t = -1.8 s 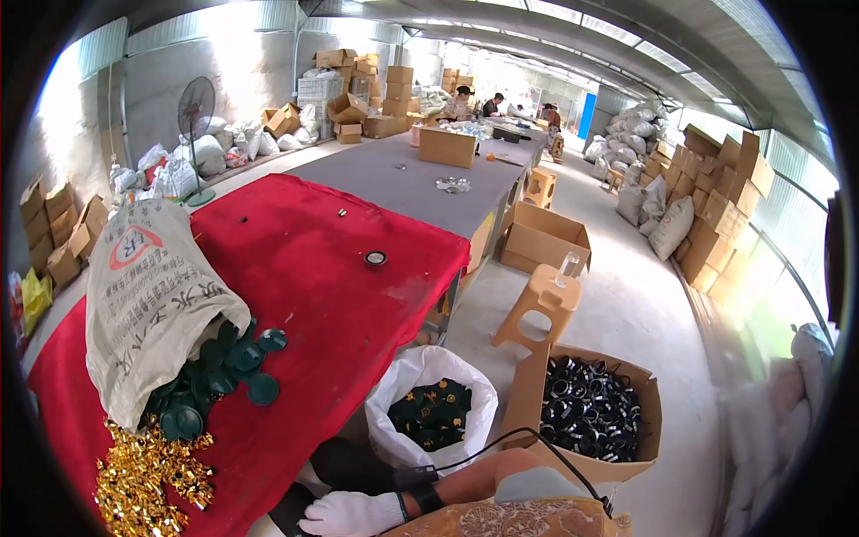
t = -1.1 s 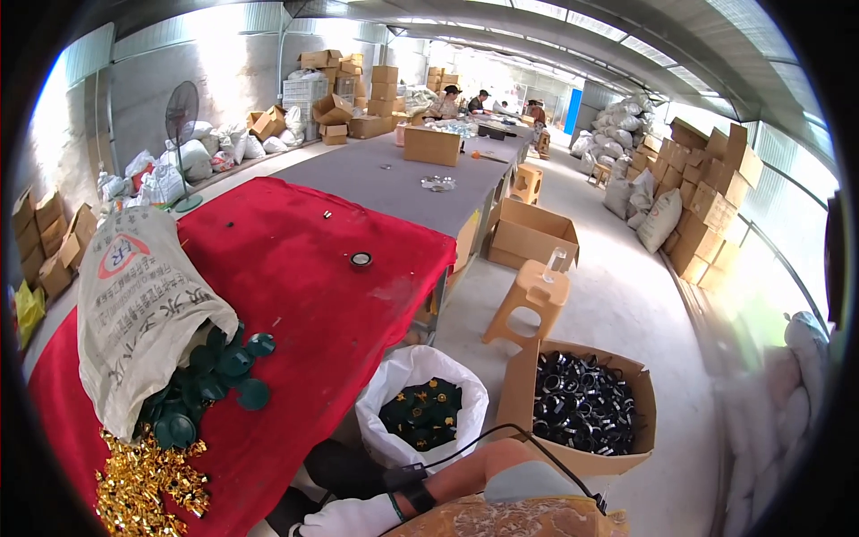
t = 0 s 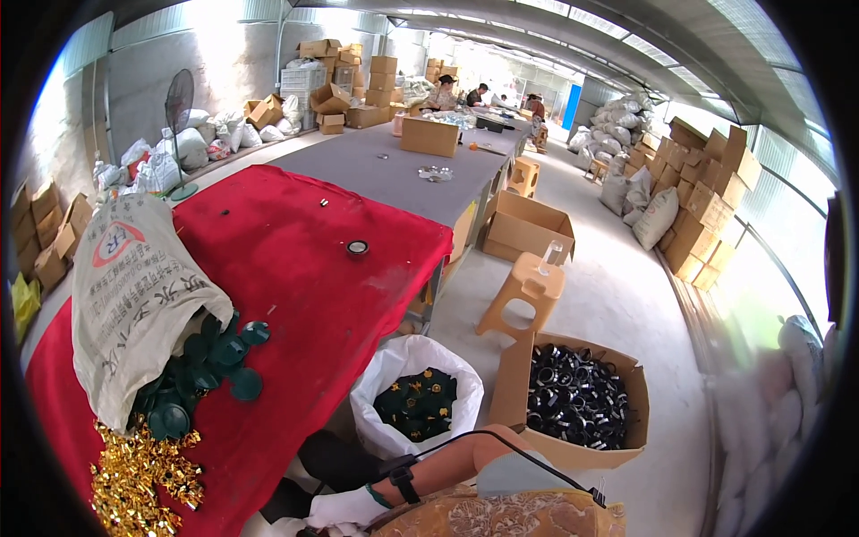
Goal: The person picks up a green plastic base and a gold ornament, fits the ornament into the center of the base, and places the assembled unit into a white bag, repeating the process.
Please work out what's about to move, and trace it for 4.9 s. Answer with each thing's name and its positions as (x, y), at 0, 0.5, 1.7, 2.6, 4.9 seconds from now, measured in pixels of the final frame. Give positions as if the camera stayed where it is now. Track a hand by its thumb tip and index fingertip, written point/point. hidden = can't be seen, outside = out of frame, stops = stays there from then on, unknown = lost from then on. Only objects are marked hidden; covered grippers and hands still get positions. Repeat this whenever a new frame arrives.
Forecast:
stack of green plastic bases: (309, 533) outside outside outside outside
right hand: (312, 535)/(326, 535) outside (322, 536)/(324, 536) outside/(308, 531) outside

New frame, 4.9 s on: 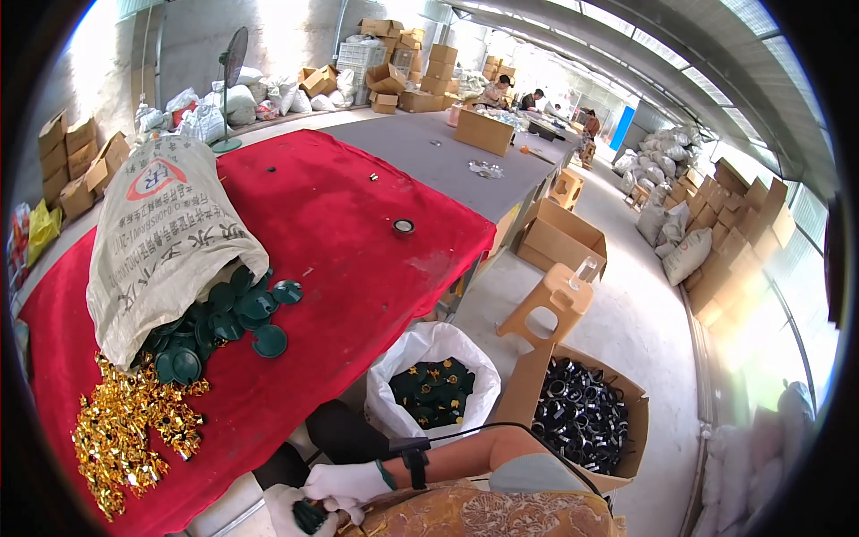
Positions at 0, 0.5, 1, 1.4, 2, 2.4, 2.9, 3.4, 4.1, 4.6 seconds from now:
stack of green plastic bases: (309, 516) (286, 508) (319, 520) (286, 506) (297, 505) (285, 508) (282, 504) (285, 510) (291, 505) (293, 509)
left hand: (328, 513)/(303, 494) (305, 518)/(287, 489) (336, 518)/(312, 497) (299, 511)/(287, 487) (317, 508)/(295, 487) (306, 513)/(288, 490) (313, 507)/(286, 484) (314, 521)/(289, 494) (323, 511)/(290, 486) (324, 515)/(291, 488)
right hand: (323, 517)/(315, 506) (321, 516)/(300, 495) (317, 504)/(331, 508) (316, 512)/(294, 492) (310, 495)/(309, 494) (311, 511)/(296, 493) (314, 501)/(301, 489) (311, 513)/(299, 498) (309, 497)/(308, 492) (308, 501)/(314, 498)

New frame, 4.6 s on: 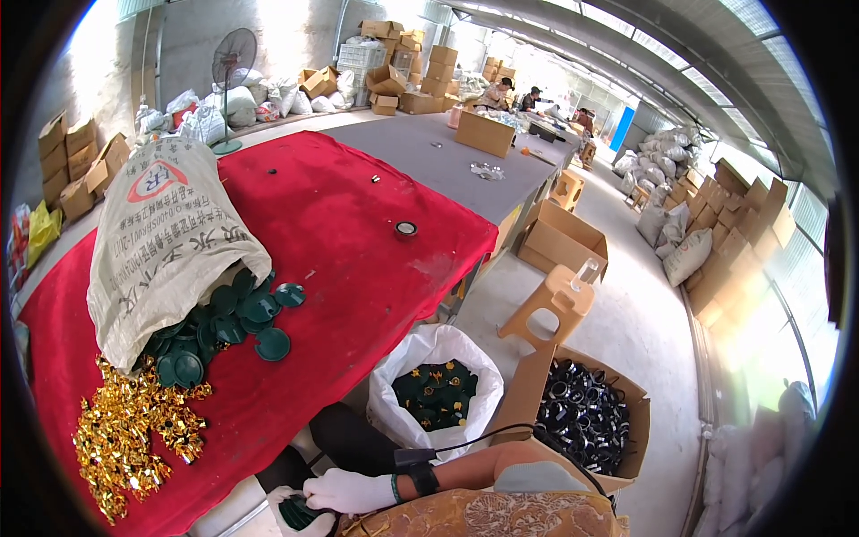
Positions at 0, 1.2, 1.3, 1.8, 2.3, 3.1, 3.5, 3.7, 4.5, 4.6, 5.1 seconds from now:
stack of green plastic bases: (298, 511) (295, 499) (289, 500) (320, 509) (310, 509) (317, 508) (296, 490) (306, 498) (311, 504) (314, 502) (296, 496)
left hand: (329, 517)/(295, 490) (323, 507)/(292, 479) (320, 509)/(293, 482) (324, 509)/(292, 481) (327, 510)/(303, 485) (328, 508)/(303, 483) (333, 497)/(310, 469) (329, 504)/(310, 478) (326, 512)/(300, 484) (331, 509)/(304, 482) (326, 510)/(297, 485)
right hand: (312, 503)/(319, 500) (316, 496)/(308, 488) (314, 497)/(307, 488) (314, 488)/(316, 497) (319, 499)/(319, 496) (310, 486)/(321, 498) (312, 503)/(309, 492) (317, 493)/(321, 498) (310, 491)/(323, 495) (312, 488)/(328, 496) (318, 509)/(315, 497)

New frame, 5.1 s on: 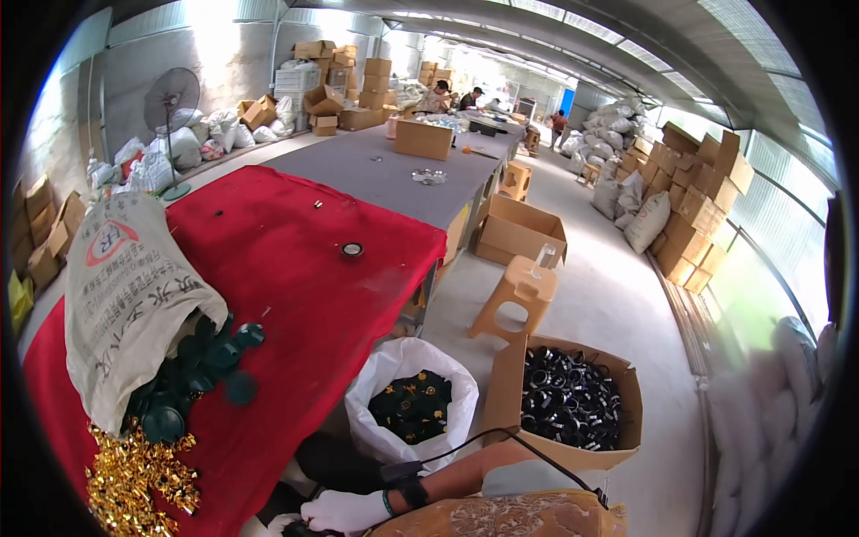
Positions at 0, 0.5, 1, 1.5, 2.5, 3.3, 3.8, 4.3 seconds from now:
left hand: outside/(295, 519) outside/(290, 516) outside/(300, 517) outside/(298, 518) (326, 535)/(295, 510) outside/(301, 521) (316, 536)/(298, 516) outside/(313, 522)
right hand: outside/(315, 528) (312, 523)/(312, 522) (345, 536)/(321, 526) (313, 525)/(318, 528) (317, 523)/(313, 516) (319, 535)/(315, 523) (321, 535)/(307, 521) outside/(320, 532)

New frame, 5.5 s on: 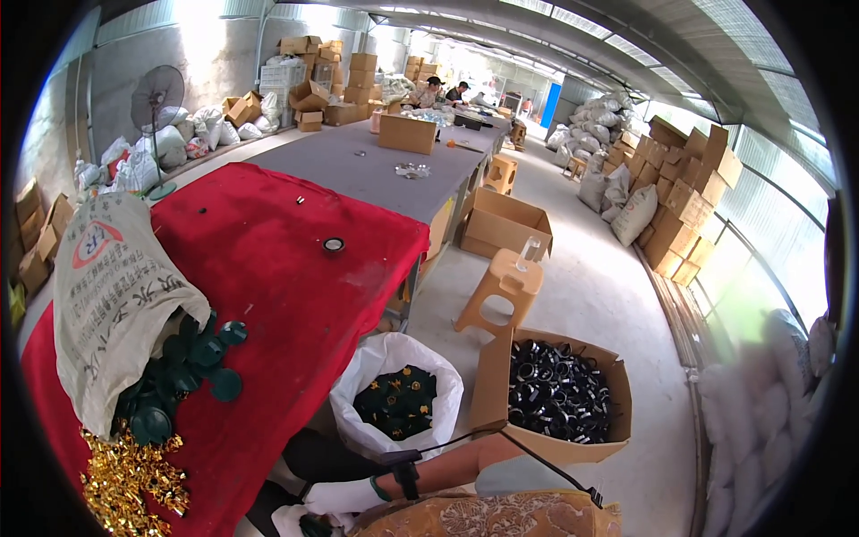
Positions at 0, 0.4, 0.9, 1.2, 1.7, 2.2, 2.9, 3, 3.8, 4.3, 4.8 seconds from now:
stack of green plastic bases: (315, 526) (289, 525) (289, 522) (273, 526) (280, 529) (295, 530) (316, 525) (313, 530) outside outside (313, 518)
gold ornament: hidden hidden (304, 512) (277, 511) (296, 514) (307, 510) (316, 515) (317, 516) (325, 522) (331, 526) hidden
left hand: (328, 530)/(301, 509) (316, 534)/(289, 509) (316, 526)/(278, 503) (287, 536)/(254, 497) (315, 535)/(264, 504) (329, 528)/(278, 506) (331, 532)/(301, 506) (329, 530)/(292, 507) outside/(305, 520) outside/(298, 520) (341, 520)/(297, 500)
right hand: (310, 516)/(318, 518) (313, 530)/(315, 523) (321, 519)/(316, 516) (313, 498)/(290, 483) (305, 520)/(278, 508) (315, 518)/(295, 508) (312, 511)/(326, 519) (312, 513)/(325, 521) (313, 521)/(323, 529) (344, 534)/(319, 522) (317, 502)/(327, 509)

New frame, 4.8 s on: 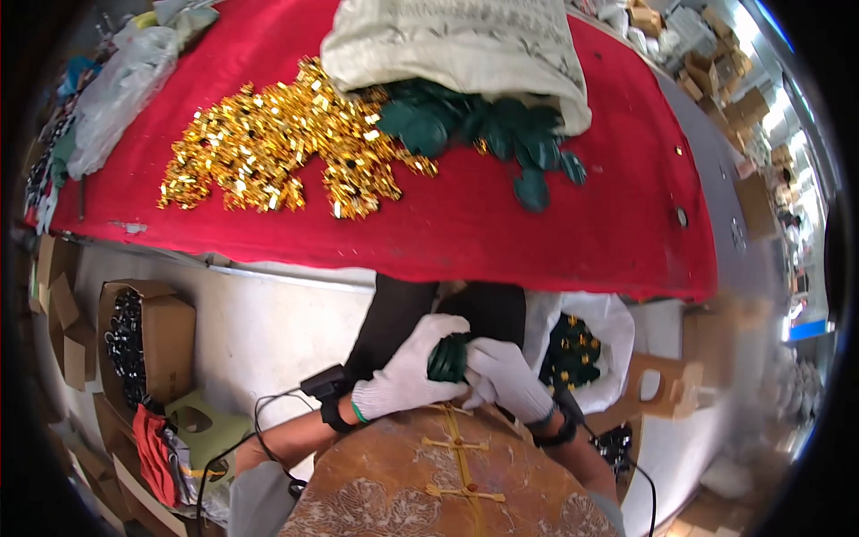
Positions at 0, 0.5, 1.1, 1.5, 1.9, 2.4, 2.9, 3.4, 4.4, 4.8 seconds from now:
stack of green plastic bases: (447, 358) (406, 351) (367, 328) (385, 298) (402, 315) (406, 322) (398, 324) (401, 328) (432, 356) (403, 342)
gold ornament: hidden hidden (424, 205) (424, 292) (443, 306) (444, 312) (432, 312) (434, 332) hidden hidden
left hand: (459, 385)/(463, 336) (405, 366)/(421, 324) (375, 347)/(378, 293) (422, 339)/(390, 258) (450, 354)/(410, 280) (450, 356)/(411, 288) (441, 353)/(408, 298) (440, 352)/(419, 299) (453, 367)/(444, 337) (437, 357)/(429, 330)
right hand: (469, 353)/(462, 363) (510, 300)/(523, 260) (429, 207)/(420, 190) (433, 292)/(417, 267) (447, 316)/(443, 289) (451, 319)/(443, 292) (442, 319)/(433, 297) (439, 332)/(430, 321) (448, 348)/(449, 352) (435, 352)/(423, 320)

